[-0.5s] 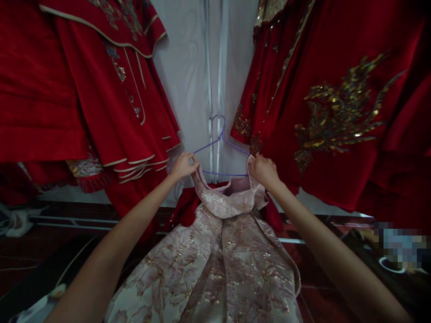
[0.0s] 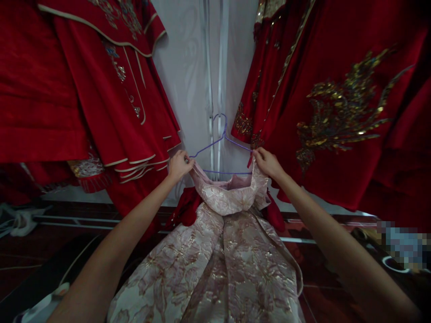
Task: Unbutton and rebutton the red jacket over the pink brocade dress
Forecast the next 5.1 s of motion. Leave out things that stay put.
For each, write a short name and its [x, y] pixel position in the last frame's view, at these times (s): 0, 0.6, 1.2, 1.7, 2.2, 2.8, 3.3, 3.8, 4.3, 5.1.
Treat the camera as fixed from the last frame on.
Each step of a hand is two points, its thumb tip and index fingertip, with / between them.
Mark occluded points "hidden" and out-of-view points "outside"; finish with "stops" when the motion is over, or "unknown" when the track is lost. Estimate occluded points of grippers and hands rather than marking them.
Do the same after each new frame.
pink brocade dress: [218, 249] [216, 250] [219, 251] [217, 250] [217, 249] [220, 253] [213, 257] stops
short red buttoned jacket: [187, 206] [187, 206] [187, 206] [187, 206] [185, 206] [196, 182] [202, 181] [207, 179] [211, 180] [219, 183]
left hand: [190, 161]/[188, 160] [179, 167]/[178, 171] [198, 152]/[193, 156] [187, 189]/[179, 200] [179, 197]/[170, 199] [202, 138]/[204, 141] unknown

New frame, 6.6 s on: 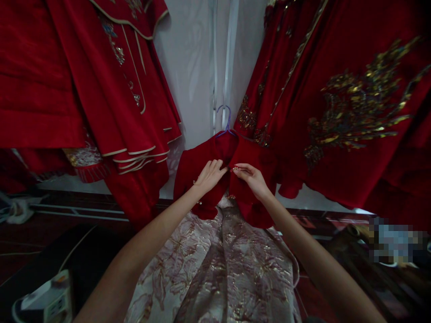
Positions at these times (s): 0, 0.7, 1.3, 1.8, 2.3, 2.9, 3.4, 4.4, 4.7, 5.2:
right hand: [236, 171]/[235, 166] [229, 170]/[229, 165] [228, 168]/[228, 165] [228, 168]/[228, 164] [230, 170]/[229, 165] [228, 170]/[228, 166] [227, 169]/[228, 165] [227, 169]/[230, 165] [228, 168]/[233, 163] [233, 168]/[236, 164]

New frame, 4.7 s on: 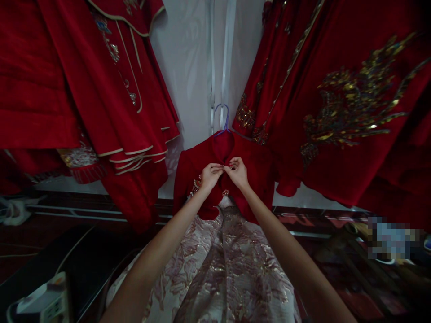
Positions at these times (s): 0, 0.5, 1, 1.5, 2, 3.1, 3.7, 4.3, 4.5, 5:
left hand: [224, 170]/[221, 167] [221, 172]/[223, 171] [221, 171]/[221, 167] [222, 172]/[224, 170] [224, 170]/[224, 166] [222, 170]/[223, 168] [229, 185]/[222, 179] [218, 194]/[220, 192] [200, 188]/[198, 183] [201, 181]/[201, 179]
right hand: [225, 167]/[230, 162] [231, 168]/[233, 163] [228, 168]/[230, 165] [231, 170]/[234, 167] [232, 168]/[233, 166] [224, 169]/[229, 164] [230, 175]/[232, 170] [221, 195]/[224, 189] [223, 194]/[228, 189] [206, 181]/[205, 178]

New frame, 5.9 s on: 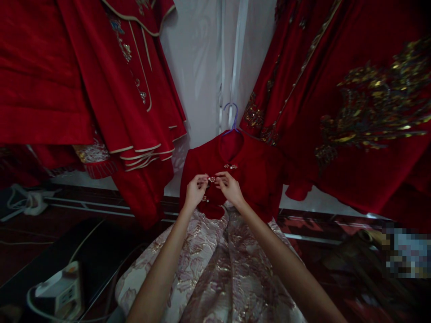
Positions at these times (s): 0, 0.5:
left hand: [207, 183]/[208, 177] [210, 198]/[205, 200]
right hand: [218, 179]/[216, 176] [229, 205]/[234, 196]

